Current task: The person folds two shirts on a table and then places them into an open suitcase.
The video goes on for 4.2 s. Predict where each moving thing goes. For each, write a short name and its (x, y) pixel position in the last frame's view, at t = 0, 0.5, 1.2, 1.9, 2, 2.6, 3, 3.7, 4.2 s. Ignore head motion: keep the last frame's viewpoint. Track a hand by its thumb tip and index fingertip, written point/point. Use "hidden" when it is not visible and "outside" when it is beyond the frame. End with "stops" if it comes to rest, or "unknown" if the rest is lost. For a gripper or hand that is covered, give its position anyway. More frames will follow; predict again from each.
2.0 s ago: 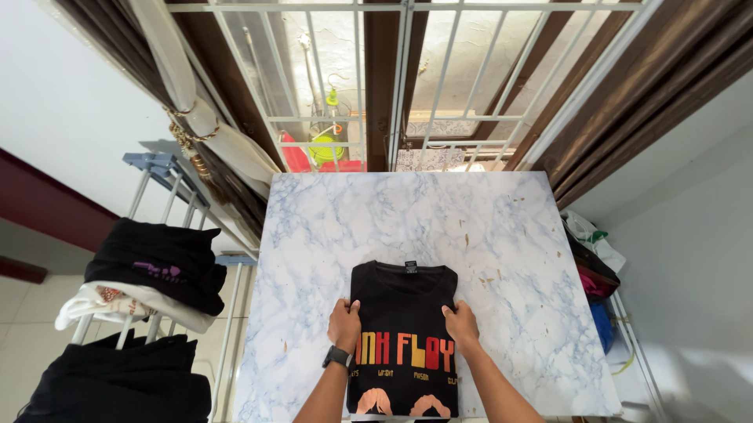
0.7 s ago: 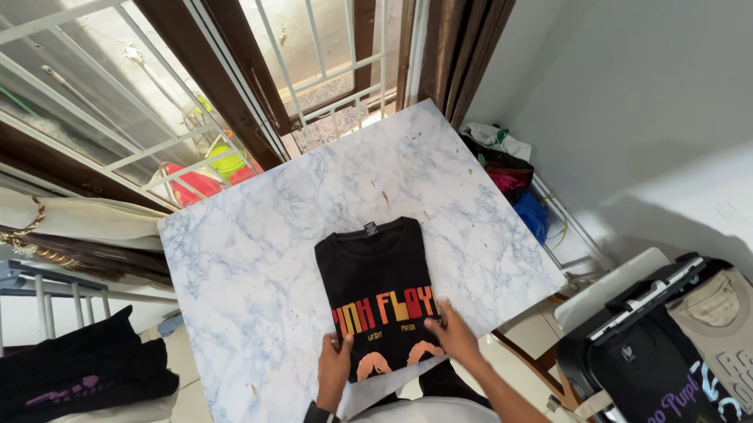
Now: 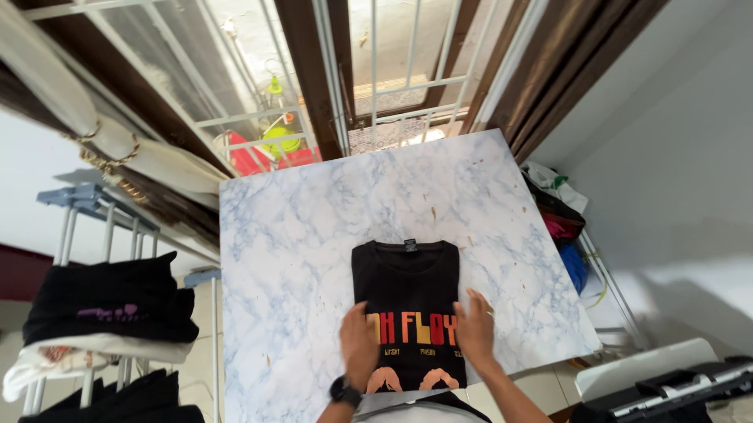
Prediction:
black Pink Floyd T-shirt: (408, 316) (407, 317) (407, 317) (407, 317) (407, 317) (403, 322) (408, 320) (377, 328) (373, 328)
left hand: (373, 317)/(363, 304) (398, 314)/(387, 292) (385, 268)/(367, 249) (407, 325)/(395, 301) (406, 328)/(396, 304) (389, 326)/(376, 305) (381, 322)/(368, 300) (342, 347)/(329, 330) (340, 350)/(327, 332)
right hand: (456, 304)/(469, 291) (417, 329)/(422, 303) (421, 328)/(426, 302) (418, 337)/(420, 307) (421, 314)/(431, 287) (404, 316)/(405, 289) (415, 333)/(408, 309) (364, 374)/(365, 343) (346, 331)/(338, 308)

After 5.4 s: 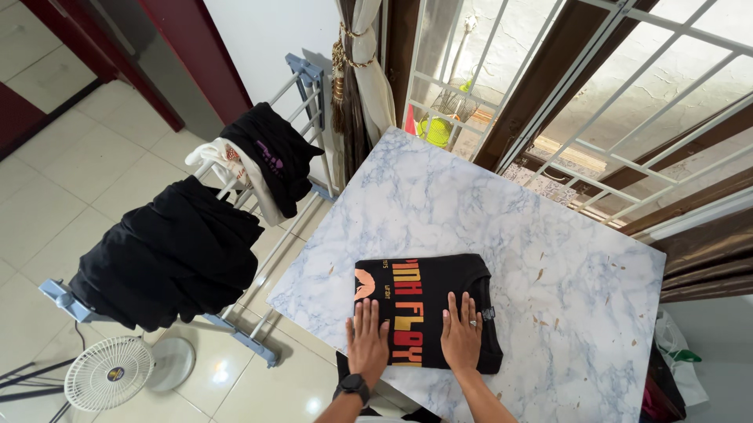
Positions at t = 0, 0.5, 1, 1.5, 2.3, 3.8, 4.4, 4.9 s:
left hand: (384, 324)/(372, 302) (427, 317)/(422, 294) (386, 274)/(380, 254) (392, 285)/(385, 264) (401, 319)/(398, 295) (387, 286)/(377, 265) (403, 312)/(402, 291) (403, 316)/(402, 295)
right hand: (445, 313)/(452, 293) (442, 323)/(452, 305) (444, 329)/(453, 309) (399, 298)/(403, 275) (408, 315)/(415, 293) (462, 277)/(479, 260) (447, 339)/(452, 316) (422, 346)/(429, 324)

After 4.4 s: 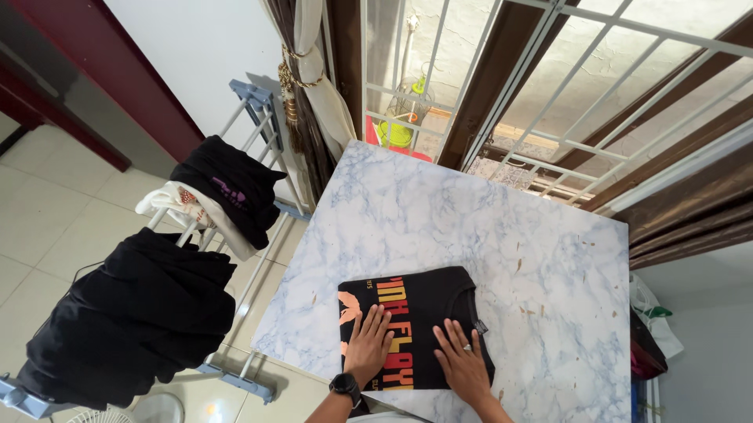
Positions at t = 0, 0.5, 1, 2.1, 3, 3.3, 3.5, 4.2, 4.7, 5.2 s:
black Pink Floyd T-shirt: (413, 329) (413, 329) (413, 329) (418, 336) (429, 287) (425, 293) (428, 292) (428, 348) stops
left hand: (390, 332)/(385, 310) (390, 336)/(386, 315) (386, 335)/(382, 312) (360, 304)/(359, 290) (401, 367)/(407, 365) (394, 323)/(397, 320) (373, 284)/(369, 268) (388, 303)/(382, 290) (415, 287)/(408, 279) (407, 296)/(408, 293)
right hand: (437, 352)/(438, 327) (415, 363)/(417, 339) (457, 336)/(470, 314) (448, 291)/(454, 269) (507, 315)/(514, 303) (472, 324)/(483, 324) (462, 313)/(475, 312) (482, 303)/(494, 290) (472, 302)/(482, 285) (476, 294)/(478, 295)

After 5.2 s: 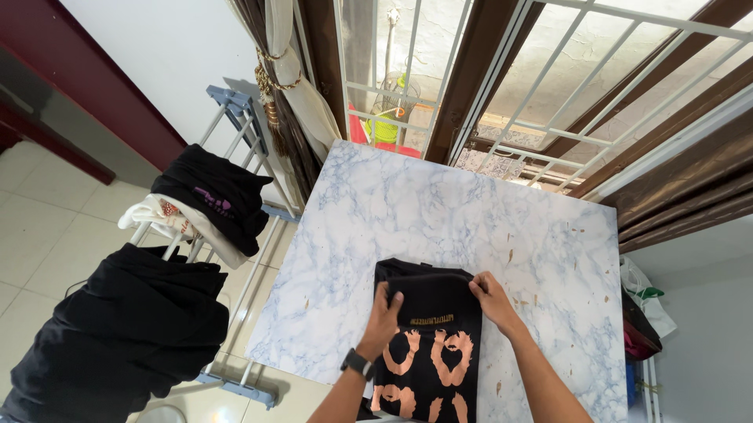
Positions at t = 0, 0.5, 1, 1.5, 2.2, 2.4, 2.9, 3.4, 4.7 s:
black Pink Floyd T-shirt: (427, 343) (427, 342) (426, 338) (427, 336) (425, 346) (425, 346) (427, 312) stops
left hand: (401, 292)/(402, 289) (389, 291)/(380, 282) (388, 335)/(378, 331) (385, 373)/(381, 371) (381, 314)/(373, 306) (386, 293)/(379, 289) (386, 276)/(379, 270) (378, 342)/(370, 335) (414, 343)/(417, 318)
right hand: (471, 285)/(473, 285) (465, 293)/(476, 273) (465, 313)/(481, 297) (462, 348)/(479, 331) (473, 317)/(485, 310) (468, 300)/(481, 299) (479, 289)/(484, 284) (465, 365)/(474, 365) (417, 348)/(424, 323)

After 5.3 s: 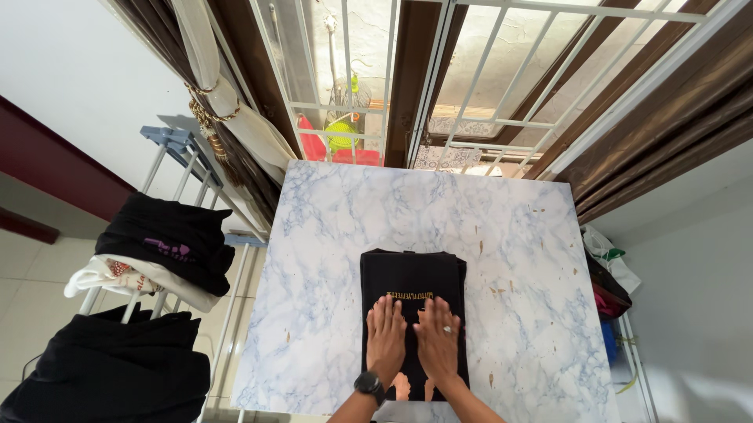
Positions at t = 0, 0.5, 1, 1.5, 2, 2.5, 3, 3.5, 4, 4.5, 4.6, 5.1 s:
black Pink Floyd T-shirt: (413, 324) (413, 324) (413, 324) (412, 328) (412, 337) (432, 350) (429, 350) (451, 253) (436, 300) (434, 324) (430, 342) (436, 338)
left hand: (403, 324)/(395, 301) (400, 311)/(389, 288) (408, 281)/(406, 260) (386, 266)/(380, 246) (366, 290)/(356, 285) (408, 308)/(410, 281) (403, 306)/(403, 291) (388, 296)/(398, 278) (372, 338)/(368, 324) (374, 361)/(355, 336) (372, 377)/(350, 345) (420, 339)/(419, 315)
right hand: (418, 325)/(431, 302) (443, 306)/(461, 286) (413, 280)/(417, 257) (440, 291)/(457, 273) (457, 345)/(463, 336) (479, 331)/(486, 313) (492, 324)/(491, 314) (513, 318)/(513, 305) (499, 342)/(505, 336) (494, 355)/(500, 342) (489, 375)/(498, 358) (423, 349)/(427, 324)

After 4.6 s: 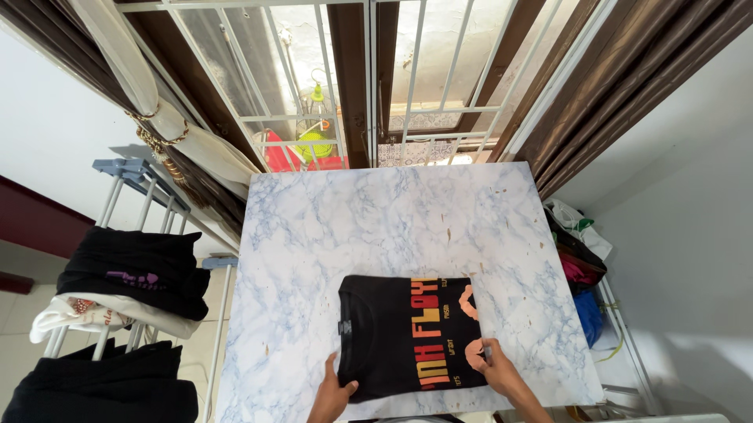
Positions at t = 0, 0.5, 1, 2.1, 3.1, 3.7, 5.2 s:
left hand: (357, 379)/(333, 351) (399, 335)/(395, 311) (400, 333)/(395, 309) (386, 299)/(373, 279) (410, 368)/(409, 343) (395, 354)/(390, 330) (369, 292)/(350, 274)
right hand: (472, 359)/(479, 342) (402, 344)/(402, 319) (467, 312)/(480, 295) (431, 302)/(443, 277) (435, 356)/(438, 329) (455, 341)/(465, 314) (443, 294)/(447, 273)

